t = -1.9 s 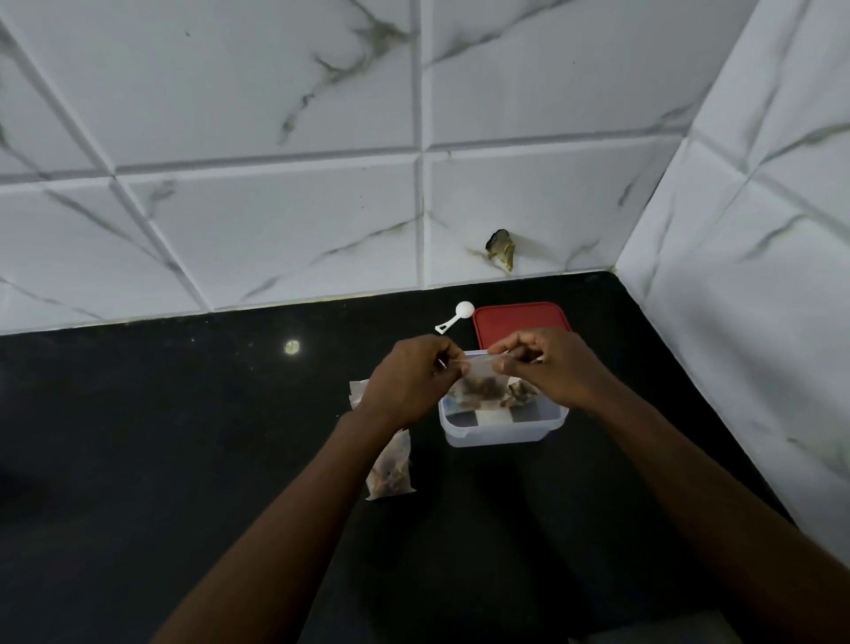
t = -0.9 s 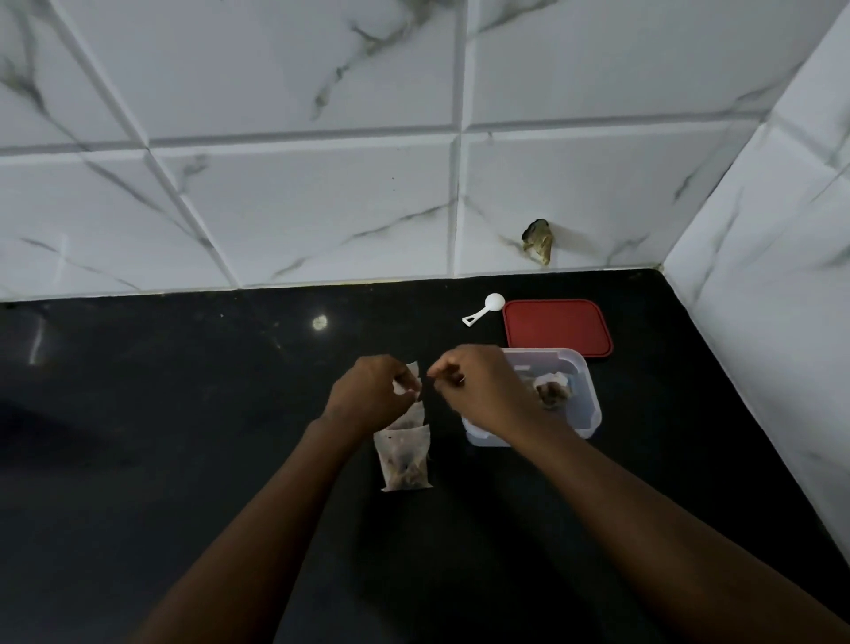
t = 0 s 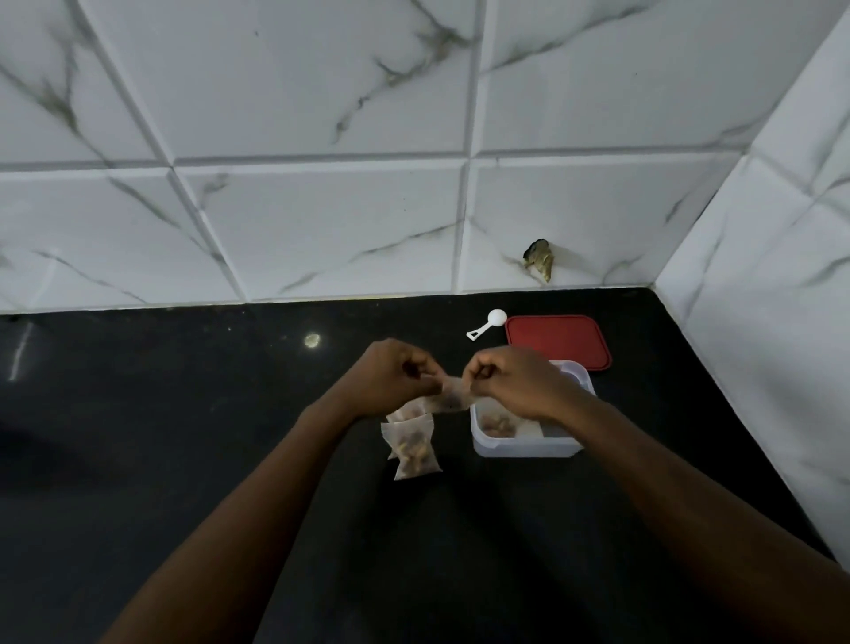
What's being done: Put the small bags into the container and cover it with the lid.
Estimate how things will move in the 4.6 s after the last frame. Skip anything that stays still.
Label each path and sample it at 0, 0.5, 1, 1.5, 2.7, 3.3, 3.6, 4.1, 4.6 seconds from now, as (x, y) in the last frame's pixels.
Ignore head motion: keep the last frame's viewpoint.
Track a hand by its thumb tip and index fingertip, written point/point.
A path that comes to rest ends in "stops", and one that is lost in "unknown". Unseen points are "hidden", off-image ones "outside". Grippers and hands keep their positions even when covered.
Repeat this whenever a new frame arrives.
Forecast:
small translucent filled bag: (452, 394) (558, 396) (545, 410) (539, 407) stops
small translucent filled bag: (413, 449) (413, 449) (413, 449) (413, 449) (486, 376) (506, 424) stops
small translucent filled bag: (406, 412) (406, 412) (406, 412) (406, 412) (406, 412) (406, 412) (406, 412) (406, 423) (451, 355)
left hand: (437, 385)/(442, 385) (545, 380)/(542, 379) (524, 391)/(528, 390) (463, 377)/(467, 374) (468, 363)/(474, 359) (489, 415)/(499, 413) (452, 384)/(458, 377) (389, 409)/(393, 398) (430, 350)/(437, 348)
right hand: (471, 387)/(463, 388) (577, 378)/(566, 379) (553, 398)/(545, 395) (493, 367)/(485, 362) (490, 365)/(494, 361) (518, 417)/(511, 413) (488, 394)/(478, 378) (413, 399)/(409, 392) (464, 347)/(461, 346)

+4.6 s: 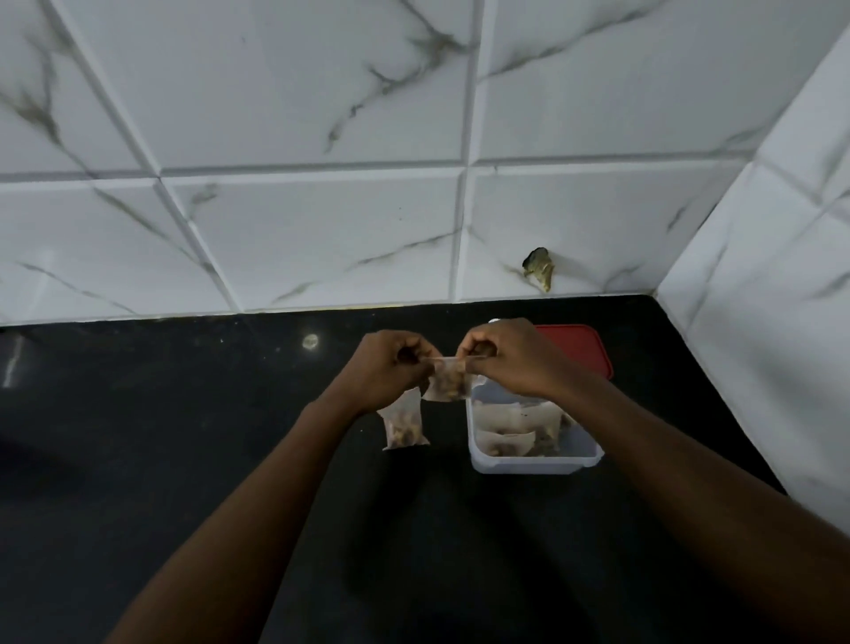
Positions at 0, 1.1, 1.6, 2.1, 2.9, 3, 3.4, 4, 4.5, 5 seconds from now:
small translucent filled bag: (448, 378) (543, 436) hidden hidden (556, 442) stops
small translucent filled bag: (404, 421) (404, 421) (404, 421) (403, 418) (559, 386) (571, 399) (560, 433) (533, 438) (538, 434) (530, 437)
left hand: (427, 367)/(433, 366) (524, 420)/(527, 418) (399, 383)/(408, 379) (383, 398)/(391, 396) (537, 362)/(543, 364) (548, 376)/(557, 378) (545, 427)/(553, 425) (520, 431)/(524, 429) (521, 420)/(523, 412) (522, 385)/(525, 379)
right hand: (462, 365)/(459, 364) (549, 433)/(545, 419) (428, 376)/(421, 367) (413, 388)/(408, 391) (569, 364)/(562, 363) (586, 380)/(573, 380) (576, 424)/(560, 424) (543, 436)/(536, 437) (550, 417)/(549, 408) (583, 381)/(580, 375)

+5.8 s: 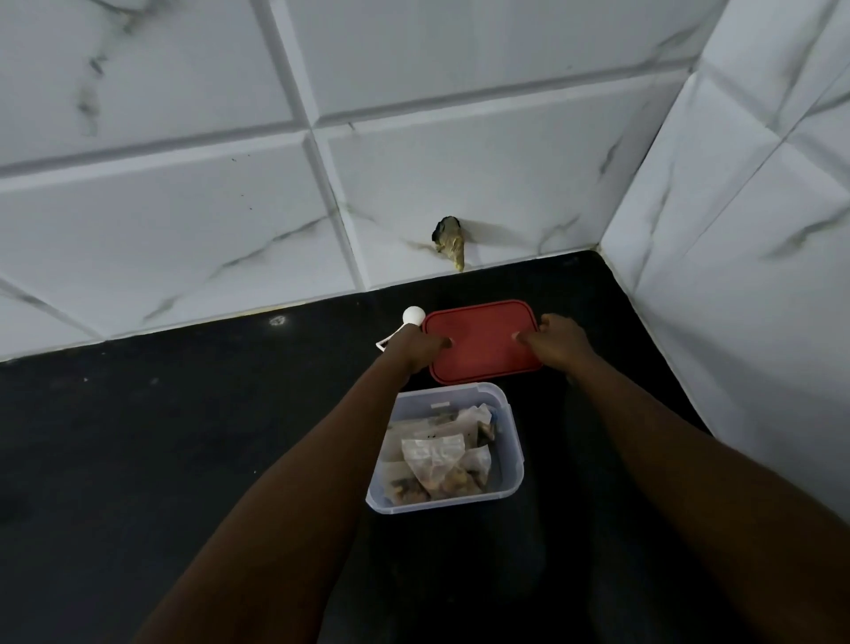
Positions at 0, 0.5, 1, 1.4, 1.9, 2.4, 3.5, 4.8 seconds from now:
red plastic lid: (482, 341) (457, 340) (432, 426) (437, 448) (437, 447) (437, 446) (353, 467) (312, 341)
clear plastic container: (445, 447) (445, 447) (445, 447) (445, 447) (445, 447) (445, 447) (360, 523) (317, 381)
left hand: (449, 340)/(433, 345) (372, 313)/(387, 336) (355, 455)/(355, 433) (361, 487)/(362, 459) (416, 456)/(375, 391) (414, 448)/(377, 394) (285, 467)/(266, 434) (250, 348)/(251, 326)
right hand: (512, 333)/(541, 324) (538, 305)/(525, 328) (511, 431)/(510, 398) (517, 461)/(515, 427) (463, 426)/(497, 371) (460, 428)/(493, 373) (394, 437)/(423, 394) (357, 315)/(366, 299)

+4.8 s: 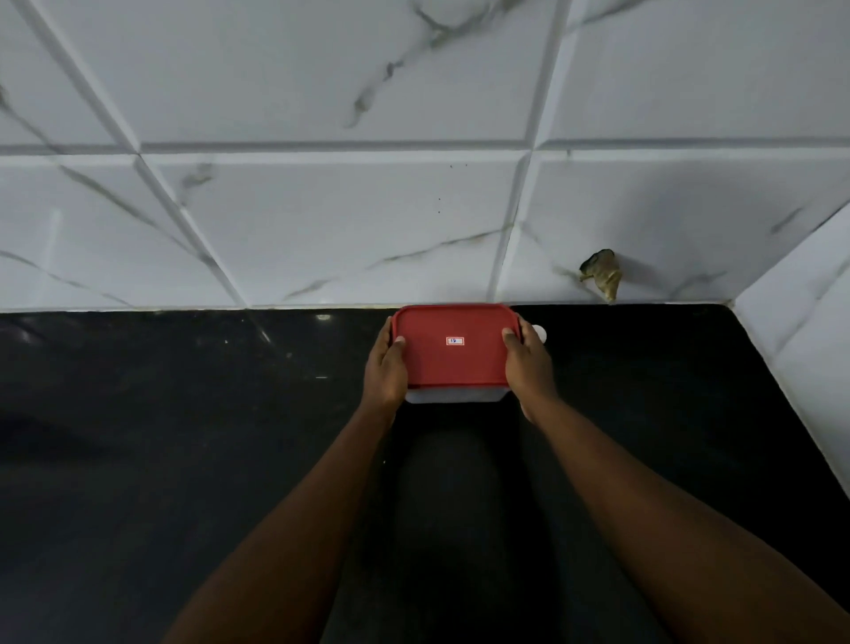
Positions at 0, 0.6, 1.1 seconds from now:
red plastic lid: (456, 345) (451, 315) (454, 320)
clear plastic container: (457, 385) (452, 350) (460, 377)
left hand: (399, 341)/(396, 320) (397, 308)/(389, 297) (406, 339)/(409, 317)
right hand: (509, 328)/(512, 314) (499, 297)/(503, 291) (502, 330)/(518, 306)

